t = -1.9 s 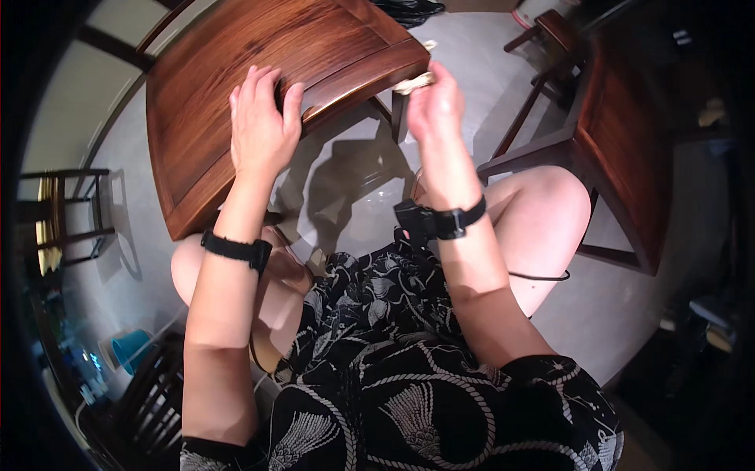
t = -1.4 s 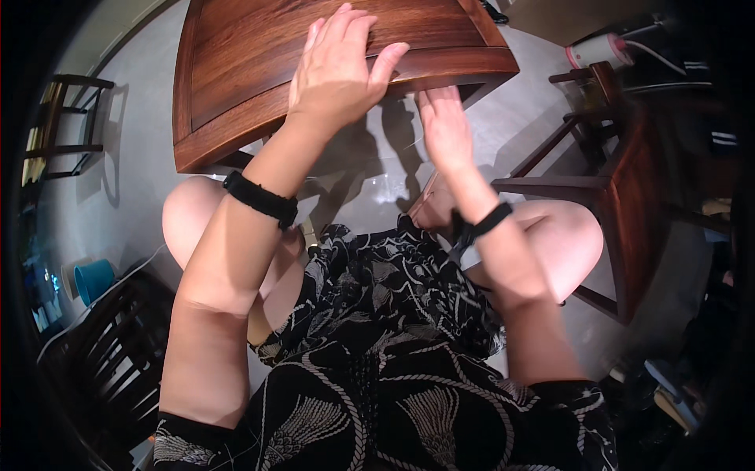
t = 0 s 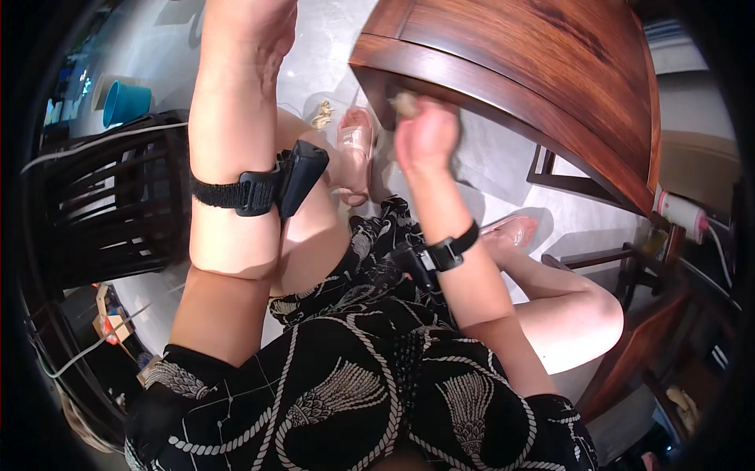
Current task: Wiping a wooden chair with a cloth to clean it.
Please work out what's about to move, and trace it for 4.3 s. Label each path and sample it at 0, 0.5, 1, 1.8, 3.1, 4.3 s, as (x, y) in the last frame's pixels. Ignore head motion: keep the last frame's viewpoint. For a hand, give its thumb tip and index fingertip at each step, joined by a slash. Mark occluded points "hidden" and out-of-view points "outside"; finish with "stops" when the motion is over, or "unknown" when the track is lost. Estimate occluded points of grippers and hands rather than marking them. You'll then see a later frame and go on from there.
small cream cloth: (405, 105) hidden hidden (416, 133) hidden (447, 110)
reddish-brown wooden chair: (519, 65) (519, 65) (519, 65) (519, 65) (519, 65) (505, 21)
left hand: outside (413, 11)/outside (407, 13)/outside outside/(359, 1) (268, 12)/(277, 32) outside
right hand: (412, 98)/(409, 78) (389, 122)/(396, 97) (375, 120)/(380, 113) (418, 152)/(418, 125) (399, 142)/(380, 121) (496, 154)/(474, 117)

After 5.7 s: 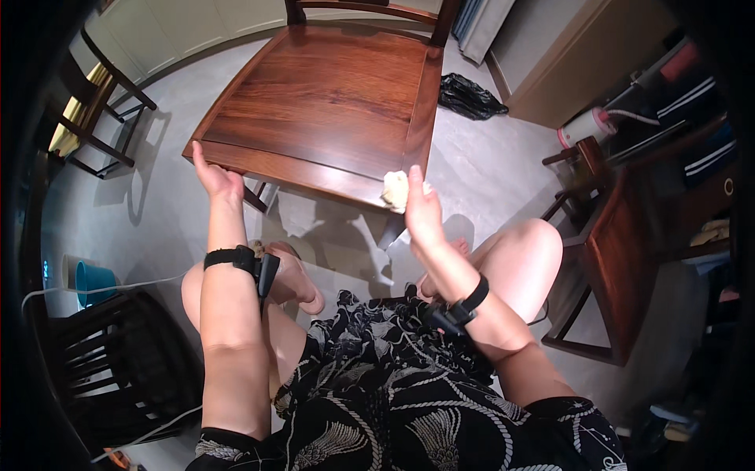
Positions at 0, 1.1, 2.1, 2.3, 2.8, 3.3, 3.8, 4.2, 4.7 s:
small cream cloth: (398, 191) (315, 160) (377, 101) (410, 90) (415, 158) (388, 160) hidden hidden hidden
reddish-brown wooden chair: (330, 100) (310, 110) (311, 96) (280, 136) stops
left hand: (196, 141)/(215, 132) (210, 164)/(223, 162) (295, 171)/(270, 134) (296, 177)/(272, 139) (315, 170)/(298, 134) (314, 171)/(286, 136) (319, 168)/(294, 133) (316, 168)/(294, 132) (312, 172)/(293, 135)
right hand: (414, 171)/(395, 187) (344, 143)/(354, 157) (392, 100)/(421, 102) (438, 83)/(443, 79) (419, 148)/(418, 146) (403, 160)/(404, 166) (397, 154)/(397, 159) (382, 163)/(380, 173) (318, 223)/(317, 234)

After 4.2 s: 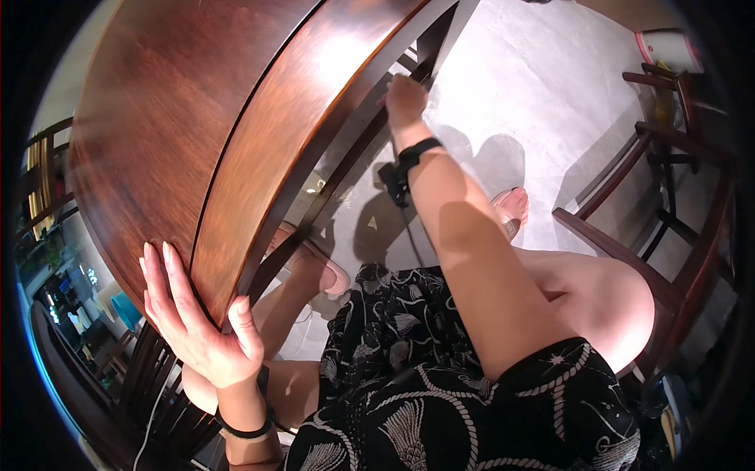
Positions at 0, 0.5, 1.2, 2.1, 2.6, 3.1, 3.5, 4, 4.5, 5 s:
small cream cloth: hidden hidden hidden (306, 188) hidden hidden hidden (288, 242) (252, 302) (348, 221)
left hand: (235, 291)/(166, 244) (235, 287)/(169, 247) (254, 267)/(187, 229) (237, 277)/(175, 240) (248, 280)/(176, 242) (232, 286)/(170, 250) (245, 280)/(168, 244) (115, 392)/(98, 318) (131, 315)/(146, 274) (256, 305)/(213, 282)
right hand: (389, 77)/(390, 90) (317, 184)/(321, 193) (318, 235)/(326, 228) (323, 214)/(304, 206) (409, 86)/(401, 67) (390, 81)/(395, 78) (366, 121)/(363, 117) (293, 245)/(284, 235) (257, 298)/(246, 286) (353, 222)/(352, 209)

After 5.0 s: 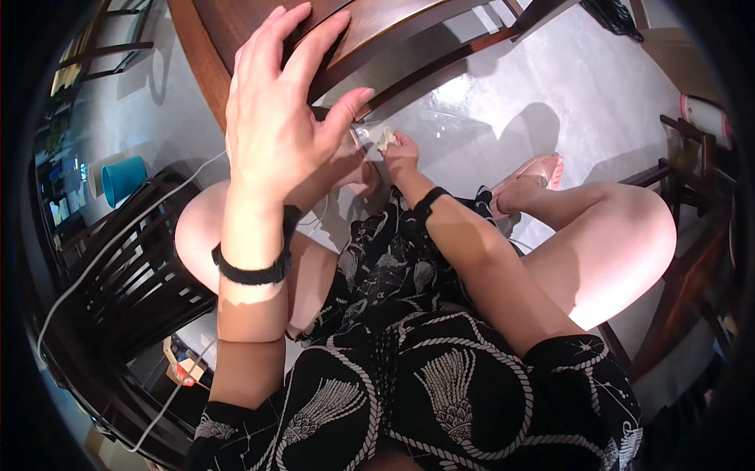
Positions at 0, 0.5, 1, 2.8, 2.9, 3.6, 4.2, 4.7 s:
small cream cloth: (383, 140) (386, 131) (390, 121) hidden hidden outside hidden hidden
left hand: (355, 82)/(349, 21) (325, 93)/(314, 32) (326, 102)/(291, 42) (237, 61)/(165, 65) (266, 55)/(188, 40) (287, 6)/(183, 15) (301, 1)/outside outside
right hand: (388, 141)/(391, 131) (339, 137)/(336, 138) (397, 124)/(387, 119) unknown

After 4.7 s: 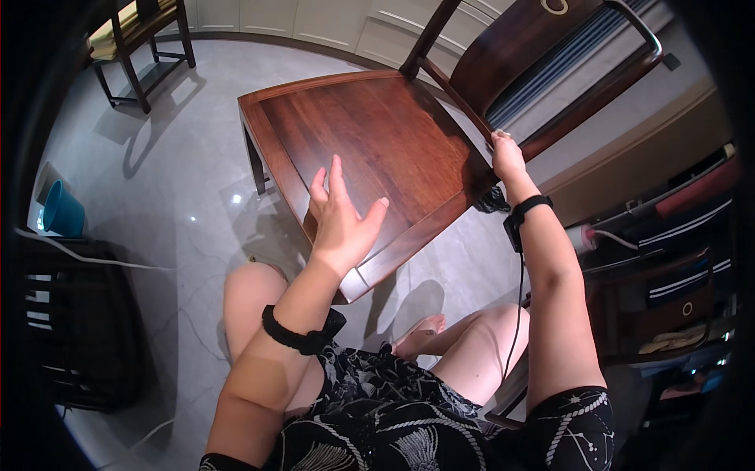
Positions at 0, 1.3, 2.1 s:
small cream cloth: (499, 135) (472, 280) (396, 313)
left hand: (381, 204)/(331, 160) (362, 214)/(328, 175) (395, 304)/(401, 292)
right hand: (499, 147)/(493, 137) (486, 269)/(483, 262) (419, 320)/(420, 303)

